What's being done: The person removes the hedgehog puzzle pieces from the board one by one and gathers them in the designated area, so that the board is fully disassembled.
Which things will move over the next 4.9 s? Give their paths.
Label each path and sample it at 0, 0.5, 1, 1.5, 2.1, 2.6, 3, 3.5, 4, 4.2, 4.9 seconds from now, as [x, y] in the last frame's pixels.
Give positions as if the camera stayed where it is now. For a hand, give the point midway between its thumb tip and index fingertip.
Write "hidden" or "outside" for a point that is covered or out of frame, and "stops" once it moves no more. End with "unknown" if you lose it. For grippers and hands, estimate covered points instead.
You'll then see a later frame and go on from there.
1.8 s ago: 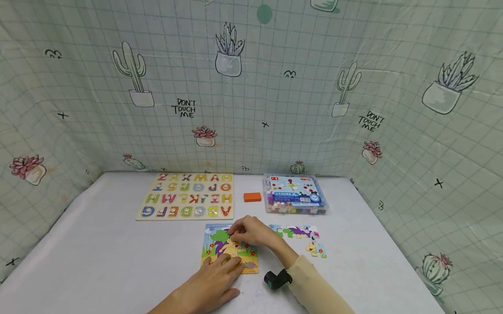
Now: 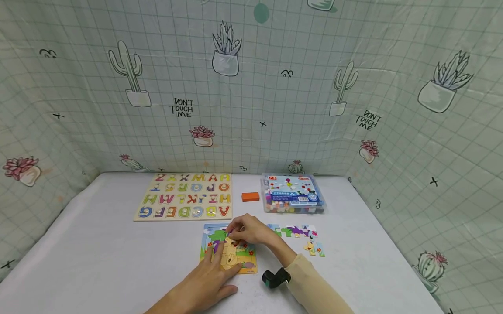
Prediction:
tan hedgehog torso puzzle piece: [230, 247] [231, 246] [237, 244] [263, 246] [289, 249] [297, 249] stops
left hand: [242, 276] [242, 276] [241, 276] [239, 275] [239, 275] [240, 275] [240, 275] [240, 276] [242, 278] [243, 278] [246, 285]
right hand: [231, 233] [231, 233] [240, 228] [263, 231] [289, 234] [295, 236] [295, 236] [290, 233] [262, 233] [249, 235] [218, 240]

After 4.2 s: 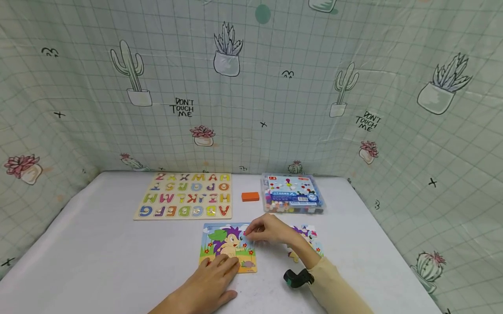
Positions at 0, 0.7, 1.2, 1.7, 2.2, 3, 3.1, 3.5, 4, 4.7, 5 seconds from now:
purple spines and red flower puzzle piece: [211, 248] [211, 248] [211, 248] [211, 248] [213, 247] [229, 239] [235, 238] [261, 245] [277, 250] stops
right hand: [248, 235] [218, 240] [217, 240] [215, 238] [216, 237] [229, 229] [235, 228] [261, 234] [275, 240] [277, 240] [277, 236]

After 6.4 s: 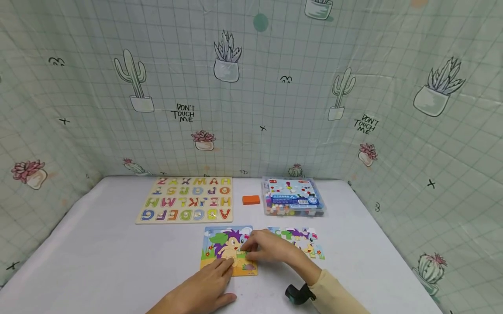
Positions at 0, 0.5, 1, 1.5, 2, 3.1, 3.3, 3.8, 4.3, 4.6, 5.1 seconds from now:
corner puzzle piece with gray rock: [247, 266] [246, 263] [245, 261] [246, 261] [257, 259] [320, 268] stops
left hand: [239, 282] [240, 282] [239, 282] [240, 281] [239, 281] [239, 281] [239, 281] [238, 281] [236, 280] [232, 279] [224, 282]
right hand: [246, 252] [247, 249] [246, 248] [247, 247] [259, 245] [320, 255] [320, 256] [321, 255] [299, 249] [274, 249] [242, 253]

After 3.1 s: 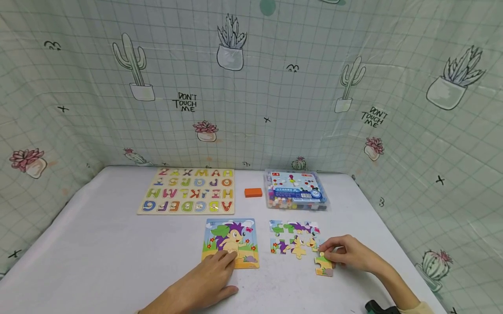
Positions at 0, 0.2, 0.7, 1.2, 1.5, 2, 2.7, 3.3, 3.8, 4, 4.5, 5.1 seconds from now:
hedgehog legs puzzle piece: hidden hidden hidden [231, 259] [231, 259] [231, 259] [231, 259] [230, 260] [230, 259] [230, 259] [230, 257] [248, 256]
left hand: [241, 275] [240, 275] [240, 275] [237, 274] [233, 272] [226, 275] stops
right hand: [323, 251] [323, 251] [323, 250] [302, 244] [276, 244] [244, 247] [228, 249] [228, 250] [228, 248] [228, 247] [228, 247] [246, 245]

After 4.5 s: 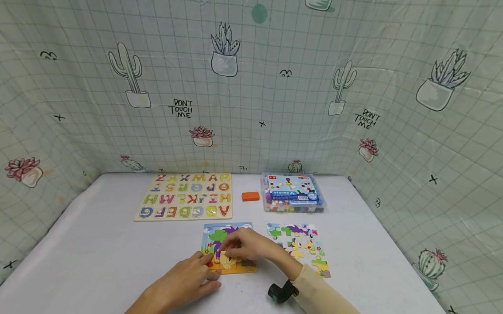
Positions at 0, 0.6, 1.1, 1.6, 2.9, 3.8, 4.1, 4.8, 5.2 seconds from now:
hedgehog legs puzzle piece: [228, 261] [246, 259] [284, 267] [300, 268] stops
right hand: [226, 251] [244, 248] [279, 255] [296, 257] [292, 250] [236, 248] [224, 249] [216, 249] [217, 249]

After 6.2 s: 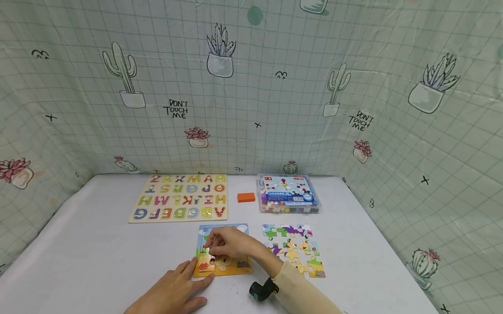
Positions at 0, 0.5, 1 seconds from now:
corner puzzle piece with red apples: [206, 263] [208, 262] [242, 261]
right hand: [212, 248] [217, 246] [245, 245]

